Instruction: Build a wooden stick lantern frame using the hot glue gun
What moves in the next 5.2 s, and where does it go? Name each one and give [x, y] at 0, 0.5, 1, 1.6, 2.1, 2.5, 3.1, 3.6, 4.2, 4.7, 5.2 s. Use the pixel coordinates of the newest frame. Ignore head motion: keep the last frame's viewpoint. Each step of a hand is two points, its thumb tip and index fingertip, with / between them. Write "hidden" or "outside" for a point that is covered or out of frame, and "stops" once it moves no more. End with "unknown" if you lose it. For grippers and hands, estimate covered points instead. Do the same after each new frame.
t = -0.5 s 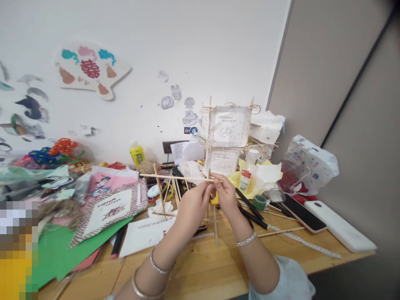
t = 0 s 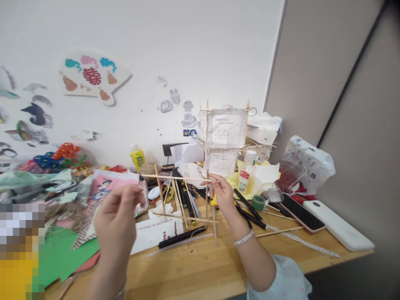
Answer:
left hand: [134, 192]/[140, 195] [101, 228]/[102, 208] [183, 231]/[188, 224] [204, 183]/[208, 168] [202, 181]/[208, 171] [202, 182]/[208, 171] [202, 182]/[208, 170] [201, 181]/[209, 171] [204, 186]/[210, 170] unknown

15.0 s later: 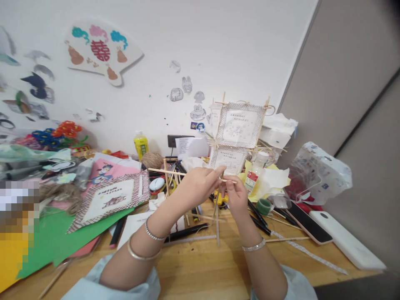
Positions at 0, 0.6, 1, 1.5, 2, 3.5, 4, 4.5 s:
left hand: [220, 181]/[225, 168] [220, 178]/[225, 168] [221, 182]/[219, 183] [218, 182]/[215, 185] [211, 173]/[212, 178] [218, 183]/[222, 172] stops

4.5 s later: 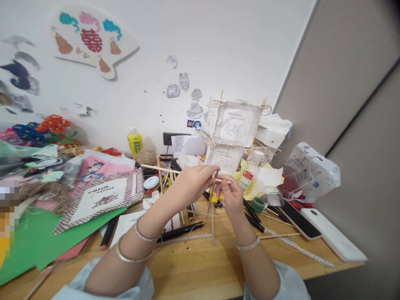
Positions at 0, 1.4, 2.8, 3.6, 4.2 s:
left hand: [214, 179]/[218, 172] [214, 180]/[209, 183] [212, 180]/[209, 185] [217, 183]/[212, 187] [215, 180]/[209, 184]

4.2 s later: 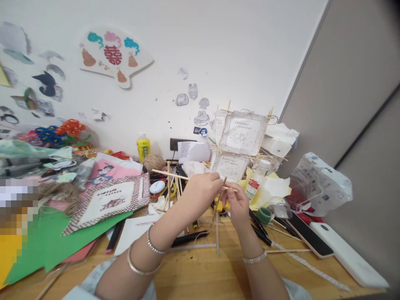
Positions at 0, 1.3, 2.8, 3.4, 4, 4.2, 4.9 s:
rectangular wooden stick frame: [194, 198] [194, 199] [194, 200] [195, 201] [168, 182] [169, 184] [160, 166]
left hand: [223, 188]/[216, 191] [223, 186]/[218, 187] [223, 186]/[224, 182] [224, 187]/[223, 184] [191, 156]/[191, 150] [196, 162]/[198, 156] [136, 131]/[131, 126]
right hand: [229, 188]/[221, 186] [229, 188]/[222, 186] [226, 188]/[222, 185] [228, 188]/[220, 187] [231, 184]/[224, 178] [205, 201]/[201, 193] [204, 197]/[202, 188]

